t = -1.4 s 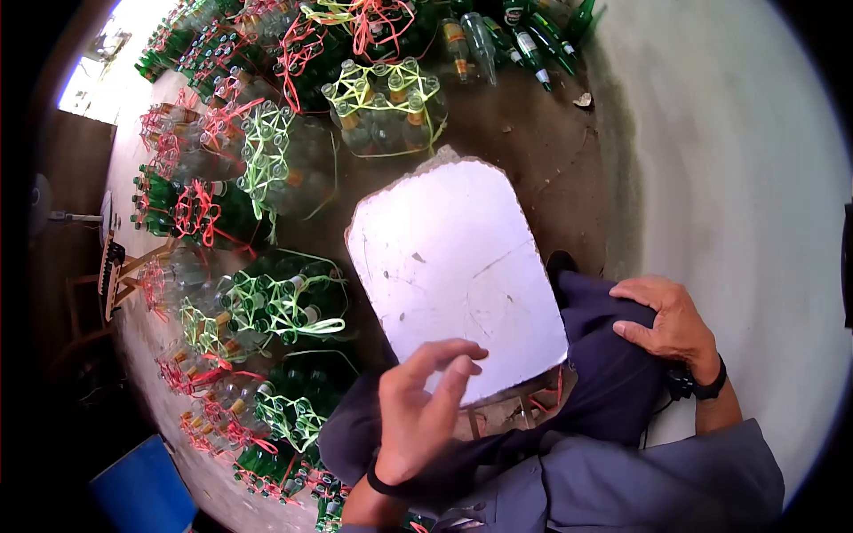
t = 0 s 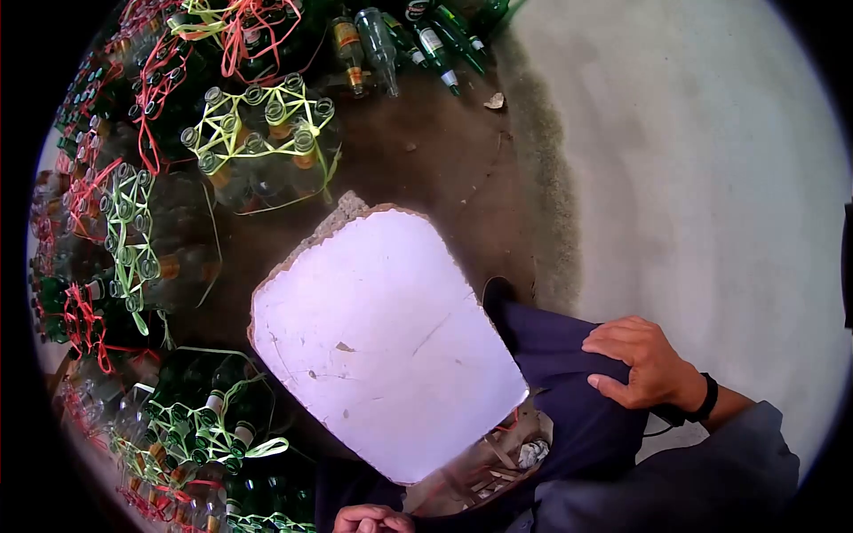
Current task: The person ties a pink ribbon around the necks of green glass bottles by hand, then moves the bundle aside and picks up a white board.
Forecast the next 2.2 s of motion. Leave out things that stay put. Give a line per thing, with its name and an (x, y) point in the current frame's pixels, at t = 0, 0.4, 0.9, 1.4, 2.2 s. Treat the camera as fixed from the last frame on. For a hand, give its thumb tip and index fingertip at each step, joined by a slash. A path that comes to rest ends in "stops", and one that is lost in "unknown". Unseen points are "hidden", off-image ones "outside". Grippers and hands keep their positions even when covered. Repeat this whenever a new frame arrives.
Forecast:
left hand: (361, 520)/(375, 511) (366, 522)/(379, 513) outside outside outside
right hand: (594, 376)/(592, 347) (596, 370)/(593, 344) (618, 383)/(616, 360) (594, 415)/(601, 386) (615, 444)/(625, 401)

